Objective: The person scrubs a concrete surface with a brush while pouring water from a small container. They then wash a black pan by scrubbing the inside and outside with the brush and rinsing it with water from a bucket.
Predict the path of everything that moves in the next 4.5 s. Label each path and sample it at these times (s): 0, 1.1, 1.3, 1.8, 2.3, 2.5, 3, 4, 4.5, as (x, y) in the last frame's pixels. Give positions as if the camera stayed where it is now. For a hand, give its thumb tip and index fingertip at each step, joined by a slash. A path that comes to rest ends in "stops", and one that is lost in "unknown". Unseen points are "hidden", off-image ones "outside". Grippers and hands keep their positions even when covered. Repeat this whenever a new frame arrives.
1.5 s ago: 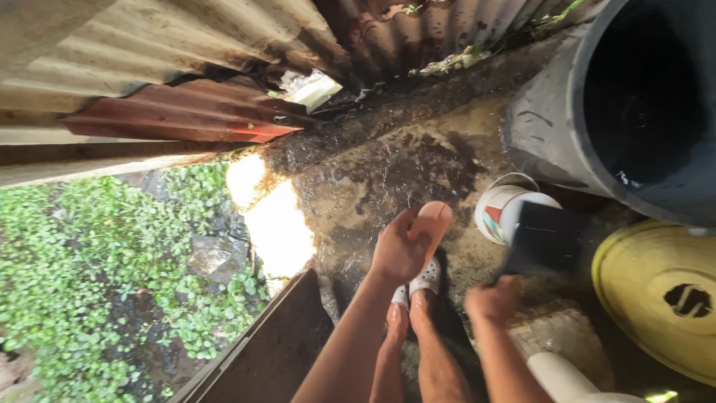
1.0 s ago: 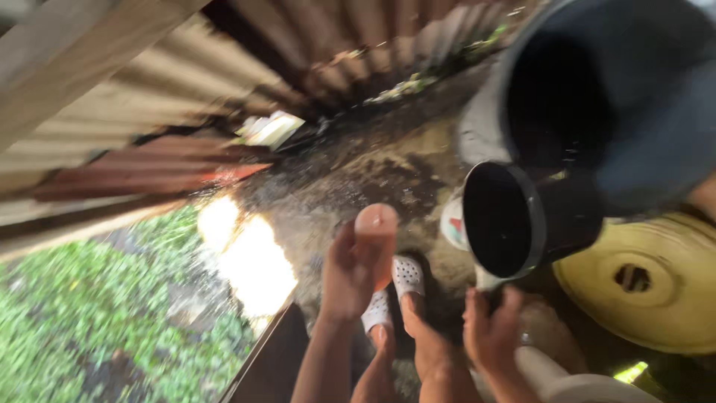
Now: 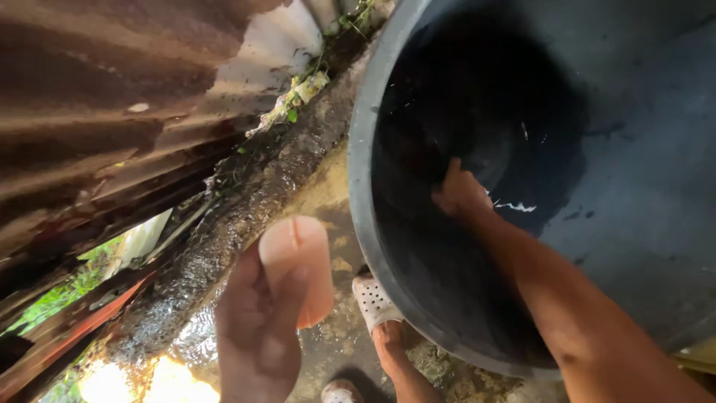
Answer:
orange scrub brush: (299, 271) outside outside outside (208, 390) (207, 361) (200, 352) (336, 184) (287, 240)
black long-handled water dipper (pan): (472, 140) outside outside (216, 379) (209, 378) (209, 378) (209, 378) (199, 374) (199, 375)
left hand: (298, 272)/(284, 234) outside outside outside/(185, 386) (191, 388)/(199, 380) (199, 378)/(206, 372) (198, 397)/(151, 355) (225, 328)/(216, 320) (216, 323)/(203, 318)
right hand: (439, 190)/(460, 166) outside outside (248, 371)/(245, 347) (204, 398)/(203, 369) (220, 358)/(219, 344) (203, 357)/(191, 347) (337, 198)/(329, 170) (297, 259)/(285, 231)

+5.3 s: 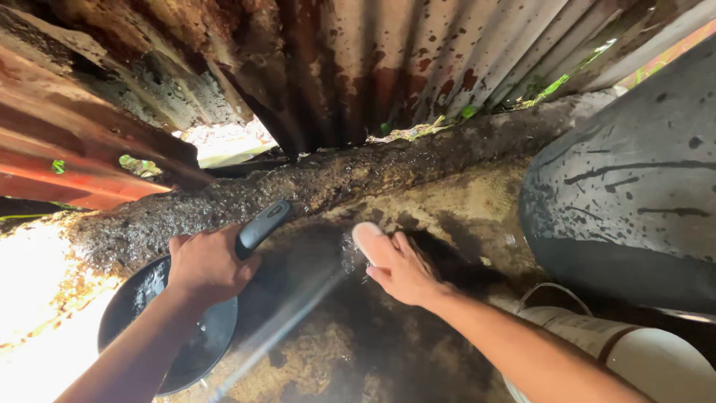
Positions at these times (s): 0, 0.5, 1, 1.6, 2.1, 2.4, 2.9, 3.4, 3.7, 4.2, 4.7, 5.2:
orange scrub brush: (376, 247) (482, 205) (343, 249) (461, 230) (423, 200) (488, 211) (347, 259) (443, 207) (321, 262) (456, 204) (331, 233) (416, 248)
right hand: (377, 267)/(382, 231) (462, 217)/(487, 193) (345, 269)/(346, 228) (444, 246)/(466, 213) (414, 231)/(430, 195) (467, 220)/(494, 188) (358, 283)/(354, 234) (431, 228)/(452, 206) (335, 288)/(330, 252) (439, 220)/(465, 193) (336, 261)/(344, 230) (411, 276)/(424, 236)

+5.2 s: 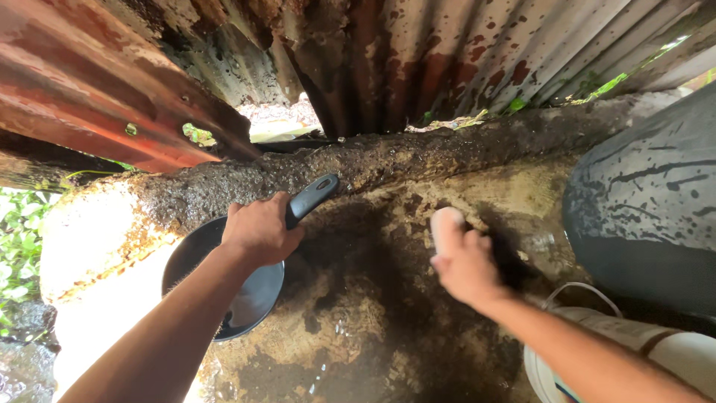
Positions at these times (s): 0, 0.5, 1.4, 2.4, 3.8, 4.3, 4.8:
orange scrub brush: (449, 235) (395, 222) (336, 236) (318, 295) (515, 190) (313, 279) (494, 206)
right hand: (441, 262)/(457, 225) (398, 252)/(401, 221) (347, 266)/(351, 239) (339, 318)/(331, 285) (488, 200)/(523, 188) (327, 305)/(329, 273) (475, 224)/(503, 202)

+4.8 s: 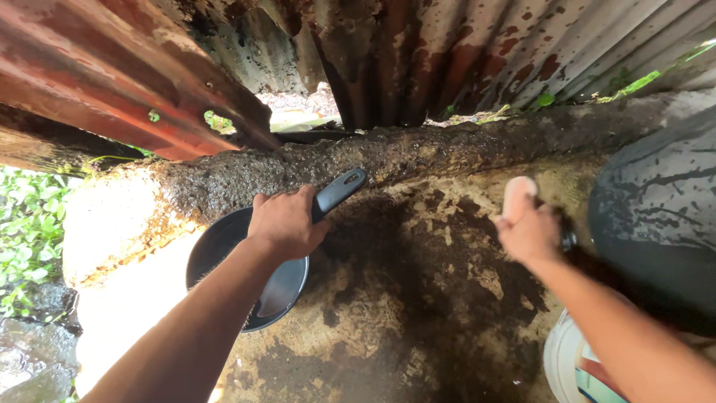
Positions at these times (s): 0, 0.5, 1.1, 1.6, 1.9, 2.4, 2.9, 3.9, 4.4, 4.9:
orange scrub brush: (518, 203) (325, 310) (531, 193) (341, 250) (517, 188) (345, 304) (524, 181) (504, 187) (342, 244) (516, 192)
right hand: (498, 221)/(528, 200) (342, 323)/(314, 297) (507, 207)/(539, 193) (357, 273)/(370, 264) (497, 207)/(522, 178) (363, 322)/(352, 300) (496, 201)/(530, 182) (486, 205)/(516, 181) (346, 266)/(347, 248) (499, 205)/(525, 192)

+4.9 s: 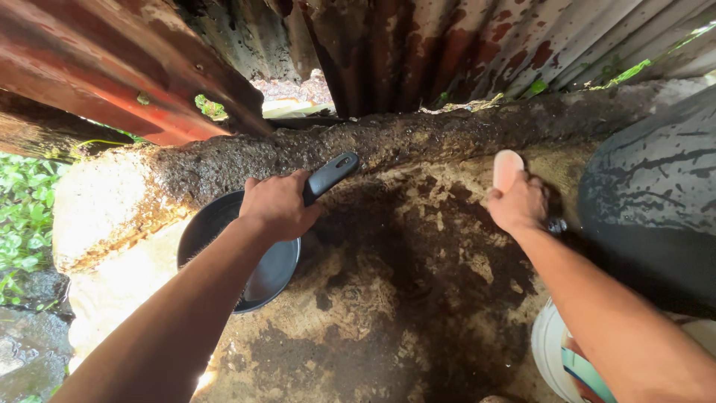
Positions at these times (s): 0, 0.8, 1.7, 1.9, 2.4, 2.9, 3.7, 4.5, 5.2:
orange scrub brush: (507, 177) (453, 191) (462, 212) (443, 238) (406, 251) (311, 196) (513, 170) (453, 173) (419, 185)
black long-handled water dipper (pan): (243, 250) (242, 247) (244, 248) (243, 247) (260, 236) (303, 228) (313, 228) stops
left hand: (316, 209)/(305, 189) (318, 203)/(304, 173) (308, 211)/(296, 175) (311, 212)/(300, 179) (325, 269)/(355, 248) (319, 320)/(353, 288) (319, 226)/(319, 224) (307, 244)/(305, 230) (350, 316)/(299, 326)
right hand: (490, 190)/(515, 177) (442, 214)/(458, 178) (436, 234)/(463, 197) (427, 264)/(454, 217) (418, 281)/(411, 259) (335, 227)/(324, 187) (513, 164)/(510, 157) (459, 164)/(440, 168) (419, 194)/(424, 179)

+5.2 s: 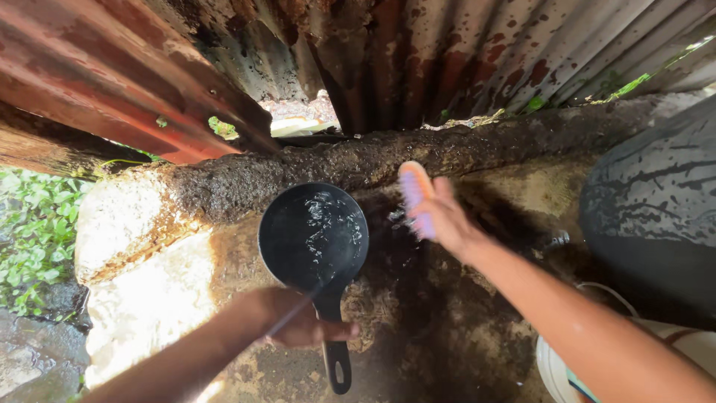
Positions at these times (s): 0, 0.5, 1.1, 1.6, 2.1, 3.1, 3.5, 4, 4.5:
orange scrub brush: (418, 200) (441, 208) (401, 234) (422, 210) (364, 273) (351, 221) (375, 231) (372, 321) (462, 258)
black long-handled water dipper (pan): (314, 242) (313, 234) (342, 207) (352, 191) (352, 159) (337, 128) (350, 148) (356, 187) (367, 214)
left hand: (349, 327)/(300, 337) (304, 294)/(296, 301) (315, 268)/(296, 271) (334, 265)/(331, 259) (330, 237)/(329, 236) (310, 226)/(303, 236) (321, 233)/(313, 242) (336, 261)/(338, 259) (336, 280)/(334, 276)
right hand: (417, 209)/(423, 194) (437, 221)/(454, 197) (396, 247)/(397, 237) (426, 213)/(423, 217) (363, 287)/(368, 270) (343, 246)/(359, 213) (377, 244)/(369, 219) (366, 346)/(376, 301) (459, 281)/(461, 259)

